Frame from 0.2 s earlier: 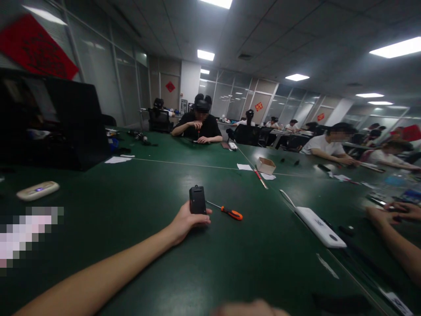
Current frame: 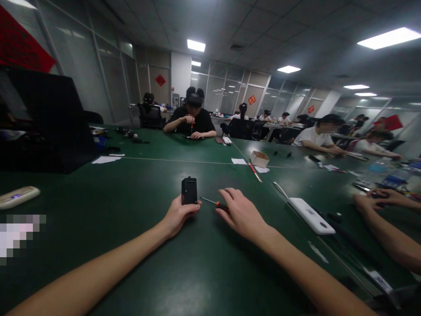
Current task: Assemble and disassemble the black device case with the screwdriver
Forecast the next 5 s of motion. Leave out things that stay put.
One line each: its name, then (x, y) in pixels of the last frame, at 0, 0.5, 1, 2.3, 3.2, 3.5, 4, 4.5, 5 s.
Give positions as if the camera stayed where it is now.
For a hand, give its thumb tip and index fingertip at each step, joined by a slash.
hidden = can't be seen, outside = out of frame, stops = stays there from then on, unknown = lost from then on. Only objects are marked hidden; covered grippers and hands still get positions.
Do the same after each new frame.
black device case with circuit board: (189, 193) (189, 176) (189, 178) (188, 177) (189, 179) (188, 177) (190, 179) stops
black case cover: (189, 192) (189, 174) (189, 176) (189, 176) (190, 178) (189, 176) (192, 179) stops
orange and black screwdriver: (219, 205) (212, 198) (215, 186) (211, 183) (215, 194) (217, 190) (218, 190) (218, 192) (219, 193)
left hand: (201, 205)/(197, 197) (195, 182)/(194, 178) (197, 184)/(195, 180) (198, 183)/(193, 179) (197, 186)/(193, 183) (197, 185)/(192, 182) (199, 188)/(195, 182) stops
right hand: (217, 216)/(215, 202) (209, 193)/(210, 191) (213, 179)/(211, 167) (205, 175)/(205, 167) (210, 179)/(206, 179) (211, 178)/(206, 173) (212, 179)/(209, 172) (215, 181)/(208, 173) (216, 182)/(209, 174)

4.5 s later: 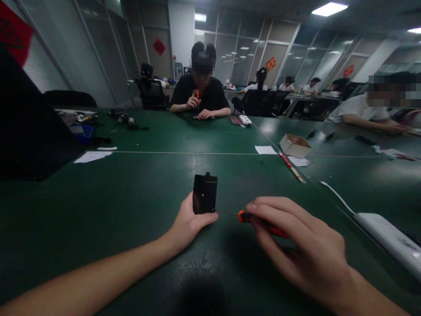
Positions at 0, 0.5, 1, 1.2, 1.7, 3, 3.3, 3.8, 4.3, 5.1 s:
black device case with circuit board: (205, 196) (204, 196) (204, 196) (204, 196) (205, 199) (206, 204) stops
black case cover: (207, 195) (206, 194) (206, 194) (206, 194) (207, 198) (209, 203) stops
orange and black screwdriver: (251, 219) (253, 220) (251, 216) (251, 215) (257, 211) (248, 222) (252, 232) (252, 226) (251, 223) (252, 220)
left hand: (218, 213)/(210, 200) (217, 211)/(209, 201) (217, 212)/(210, 201) (217, 212)/(209, 201) (215, 212)/(209, 205) (211, 201)/(211, 203) stops
right hand: (259, 225)/(245, 214) (259, 225)/(246, 213) (256, 222)/(246, 208) (260, 222)/(247, 204) (263, 223)/(260, 207) (265, 235)/(250, 227) (256, 241)/(247, 227) (259, 235)/(249, 218) (264, 235)/(248, 221) (268, 235)/(248, 224)

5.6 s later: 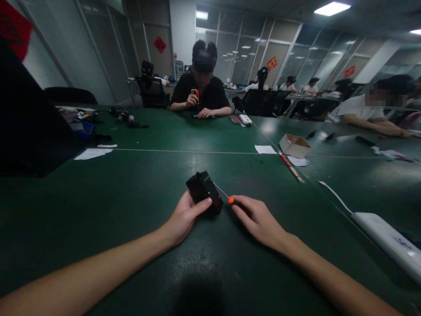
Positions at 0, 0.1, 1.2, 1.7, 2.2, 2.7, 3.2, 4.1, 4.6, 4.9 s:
black device case with circuit board: (204, 195) (204, 197) (209, 206) (208, 205) (209, 213) (209, 212) (209, 212) (214, 221) stops
black case cover: (209, 190) (210, 192) (209, 203) (208, 203) (208, 211) (208, 209) (209, 209) (213, 218) stops
orange and black screwdriver: (232, 200) (232, 203) (234, 206) (236, 201) (231, 208) (260, 207) (258, 207) (259, 207) (257, 215) (250, 216)
left hand: (212, 198)/(211, 188) (214, 202)/(211, 190) (212, 214)/(208, 195) (212, 210)/(205, 195) (216, 219)/(217, 204) (216, 217)/(217, 203) (216, 216)/(217, 202) (221, 229)/(223, 211) stops
right hand: (234, 206)/(227, 201) (234, 206)/(228, 202) (227, 217)/(223, 202) (229, 214)/(227, 202) (230, 220)/(224, 201) (261, 210)/(254, 206) (260, 210)/(256, 206) (255, 212)/(253, 213) (264, 215)/(266, 214) (261, 219)/(263, 218)

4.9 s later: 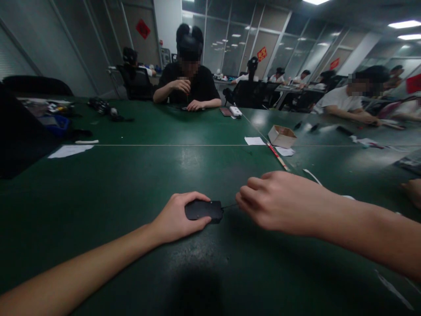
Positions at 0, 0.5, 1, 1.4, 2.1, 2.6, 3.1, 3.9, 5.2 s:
orange and black screwdriver: (237, 205) (227, 197) (240, 205) (235, 199) (242, 206) (243, 214) (244, 205) (243, 213) (226, 208)
right hand: (247, 207)/(250, 205) (234, 190)/(240, 192) (248, 203)/(247, 204) (241, 193)/(246, 194) (248, 205)/(251, 204) (236, 215)/(238, 220) (239, 211)/(240, 204) (237, 216)/(238, 217) (227, 207)/(220, 201)

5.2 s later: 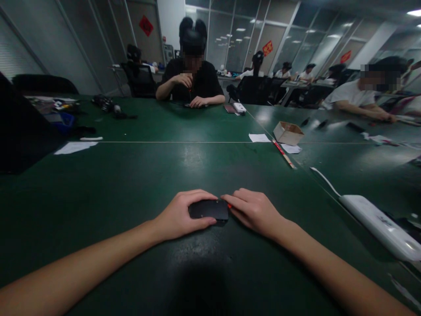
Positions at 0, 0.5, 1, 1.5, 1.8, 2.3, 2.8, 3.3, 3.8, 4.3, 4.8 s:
black case cover: (208, 210) (208, 208) (204, 208) (205, 207) (205, 208) (205, 209) (197, 179) (185, 177) (184, 177) (183, 179) (182, 181)
orange and black screwdriver: (229, 205) (227, 199) (221, 202) (221, 202) (221, 203) (227, 201) (227, 196) (227, 201) (226, 200) (208, 193) (208, 193)
left hand: (216, 221)/(218, 201) (216, 221)/(217, 201) (202, 221)/(205, 197) (201, 220)/(205, 197) (201, 221)/(205, 198) (201, 219)/(206, 199) (187, 183)/(195, 186) (181, 176)/(191, 179) stops
right hand: (230, 205)/(223, 198) (232, 200)/(225, 195) (227, 198)/(220, 194) (226, 200)/(215, 194) (225, 202)/(215, 197) (228, 200)/(223, 192) (227, 192)/(228, 189) (228, 192)/(228, 189) (228, 192)/(227, 189) (229, 195)/(227, 189) (208, 225)/(212, 203)

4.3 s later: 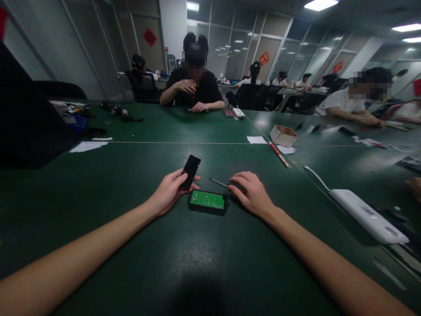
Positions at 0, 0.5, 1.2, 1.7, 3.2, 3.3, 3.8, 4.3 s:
black device case with circuit board: (208, 202) (211, 202) (218, 192) (227, 193) (220, 192) (220, 192) (220, 190) (223, 184)
black case cover: (189, 173) (189, 175) (189, 175) (191, 176) (207, 190) (208, 190) (211, 187) (216, 177)
left hand: (191, 173)/(195, 173) (189, 172)/(195, 173) (188, 173)/(195, 172) (190, 175)/(198, 172) (208, 197)/(210, 184) (208, 198)/(210, 184) (211, 198)/(209, 184) (206, 192)/(212, 180)
right hand: (230, 187)/(229, 183) (212, 214)/(215, 194) (225, 190)/(225, 177) (232, 180)/(217, 181) (217, 199)/(223, 171) (216, 199)/(223, 171) (216, 200)/(223, 170) (226, 187)/(229, 167)

